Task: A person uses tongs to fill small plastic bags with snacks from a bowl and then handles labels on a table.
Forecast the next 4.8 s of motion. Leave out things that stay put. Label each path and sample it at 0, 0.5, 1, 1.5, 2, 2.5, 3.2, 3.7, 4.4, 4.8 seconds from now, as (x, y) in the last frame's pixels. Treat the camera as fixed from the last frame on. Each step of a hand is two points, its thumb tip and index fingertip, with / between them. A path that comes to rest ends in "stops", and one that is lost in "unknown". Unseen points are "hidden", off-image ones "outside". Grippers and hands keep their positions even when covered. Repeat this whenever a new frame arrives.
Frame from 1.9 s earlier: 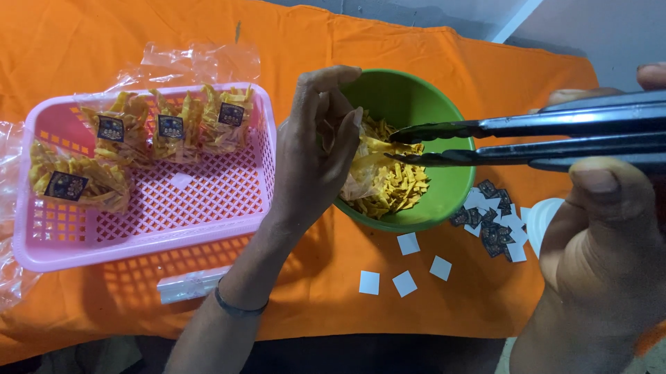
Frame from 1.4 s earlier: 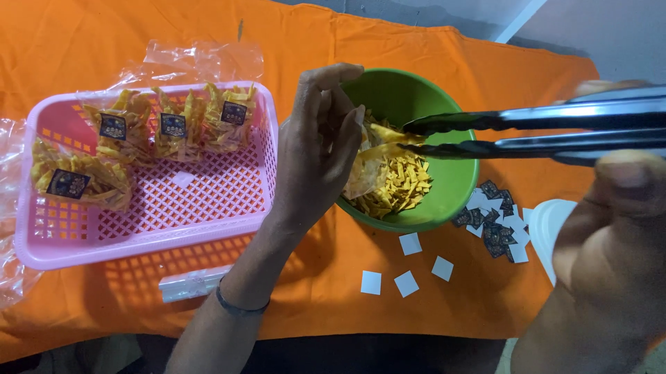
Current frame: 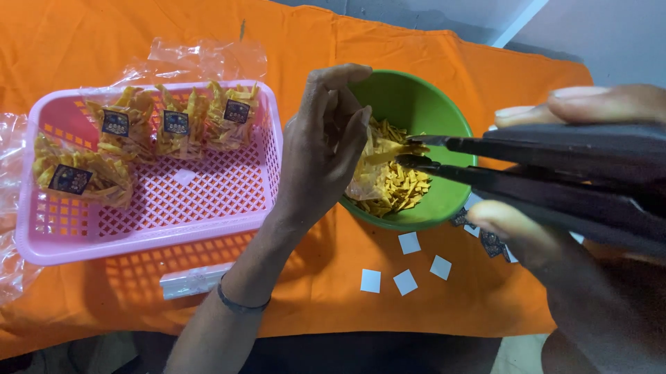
black metal tongs: hidden hidden hidden (537, 134) (546, 122) (577, 145) (467, 117) (449, 77) (432, 117) (437, 124)
clear plastic snack bag: (367, 166) (364, 164) (375, 166) (374, 168) (368, 163) (384, 151) (375, 120) (384, 118) (374, 137) (379, 142)
left hand: (365, 110)/(365, 80) (363, 110)/(364, 78) (374, 117)/(367, 78) (372, 117)/(370, 81) (369, 113)/(366, 78) (388, 89)/(391, 64) (361, 62)/(358, 41) (386, 125)/(354, 54) (369, 130)/(375, 119) (354, 138)/(379, 124)

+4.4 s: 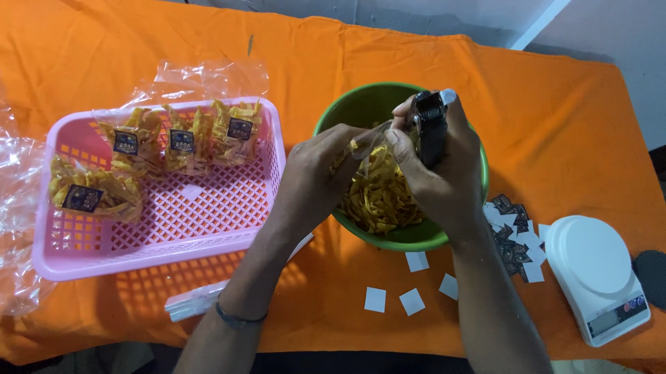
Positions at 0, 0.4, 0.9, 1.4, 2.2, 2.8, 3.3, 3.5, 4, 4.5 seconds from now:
black metal tongs: (429, 133) (435, 140) (449, 132) (457, 139) (525, 114) (486, 172) (459, 146) (444, 152) (470, 144) (445, 129)
clear plastic snack bag: (369, 154) (375, 158) (382, 152) (380, 153) (394, 141) (397, 140) (374, 113) (376, 112) (363, 105) (373, 116)
left hand: (365, 147)/(372, 134) (351, 153)/(377, 139) (365, 160)/(377, 125) (358, 139)/(357, 136) (384, 188)/(369, 160) (376, 177)/(367, 136) (371, 165)/(344, 138) (371, 164)/(349, 134) (364, 156)/(339, 131) (369, 163)/(349, 134)
right hand: (394, 129)/(401, 115) (397, 136)/(405, 122) (411, 129)/(419, 115) (414, 131)/(421, 117) (454, 112)/(475, 92) (458, 167)/(479, 125) (478, 110)/(480, 89) (428, 161)/(442, 116) (444, 182)/(451, 120) (423, 155)/(423, 123)

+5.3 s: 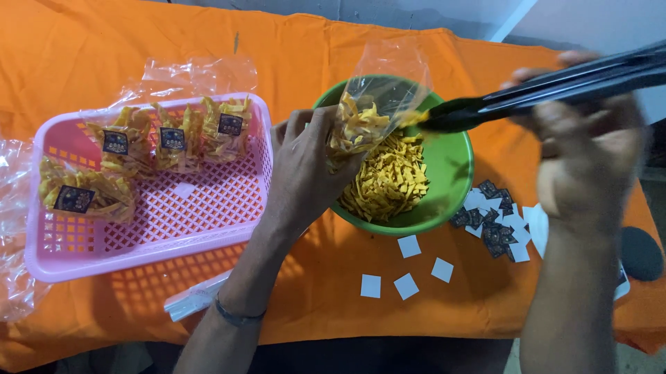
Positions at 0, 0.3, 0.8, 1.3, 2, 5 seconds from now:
black metal tongs: (546, 91) (557, 75) (578, 43) (570, 59) (562, 74) (594, 45)
clear plastic snack bag: (369, 111) (376, 117) (375, 120) (375, 118) (357, 101) (375, 112)
left hand: (361, 159)/(339, 125) (367, 163)/(347, 133) (367, 164)/(346, 138) (368, 163)/(349, 132) (352, 152)/(333, 121) (365, 159)/(350, 121)

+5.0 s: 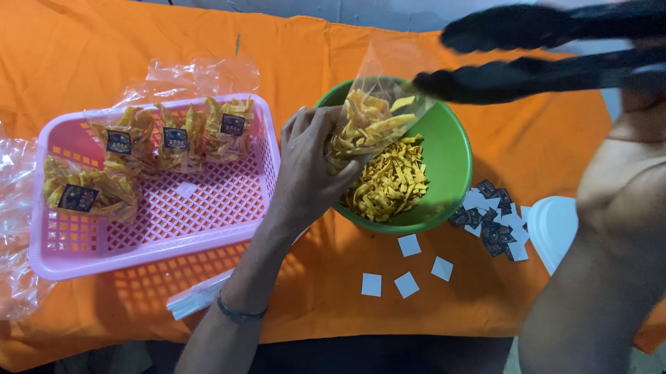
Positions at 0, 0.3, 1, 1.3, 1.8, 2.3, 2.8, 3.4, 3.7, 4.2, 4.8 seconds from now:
black metal tongs: (588, 47) (544, 76) (432, 137) (435, 123) stops
clear plastic snack bag: (375, 112) (361, 100) (361, 108) (376, 123) (373, 150) (377, 163) (382, 163) (386, 170) (388, 167) (387, 173) (394, 175)
left hand: (365, 159)/(350, 121) (357, 150)/(337, 102) (361, 154)/(338, 98) (370, 168)/(361, 110) (376, 144)/(353, 138) (369, 142)/(366, 150) (370, 157)/(376, 155) (385, 171)/(368, 139) (376, 179)/(388, 168) (375, 185)/(382, 163) (376, 174)/(391, 164)
right hand: outside/(655, 56) (568, 77)/(567, 52) (457, 125)/(458, 113) (405, 146)/(404, 99) (382, 137)/(385, 149) (394, 146)/(395, 167) (398, 151)/(397, 171) (414, 148)/(408, 186) (421, 146)/(411, 184) (419, 187)/(410, 168) (426, 173)/(422, 165)

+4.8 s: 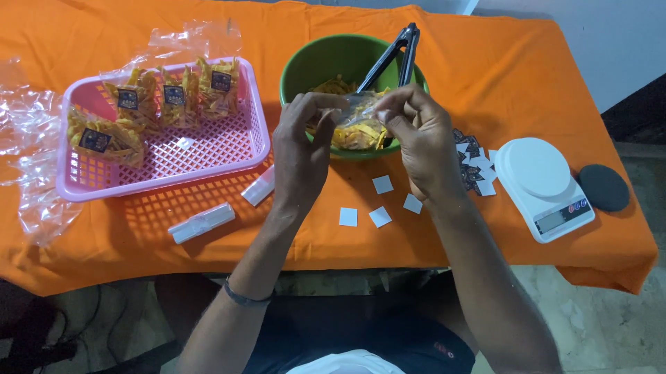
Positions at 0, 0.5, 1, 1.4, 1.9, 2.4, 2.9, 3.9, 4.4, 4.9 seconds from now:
clear plastic snack bag: (359, 123) (356, 129) (358, 135) (361, 138) (363, 138) (366, 140) (362, 137) stops
small black label sticker: hidden hidden hidden hidden hidden hidden (475, 154) (393, 201) (380, 208) (377, 206)
left hand: (336, 112)/(345, 100) (341, 139)/(344, 110) (349, 121)/(344, 131) (351, 134)/(347, 132) (346, 141)/(342, 142) (353, 144)/(353, 136) (362, 148)/(358, 115) (391, 219)/(387, 191) (374, 205)/(380, 195) (385, 210)/(382, 197)
right hand: (381, 112)/(376, 103) (371, 128)/(369, 104) (377, 117)/(372, 121) (378, 119)/(367, 114) (433, 154)/(431, 151) (475, 187)/(477, 178) (476, 159)/(470, 147) (403, 207)/(398, 206) (397, 204)/(388, 203) (392, 210)/(386, 211)

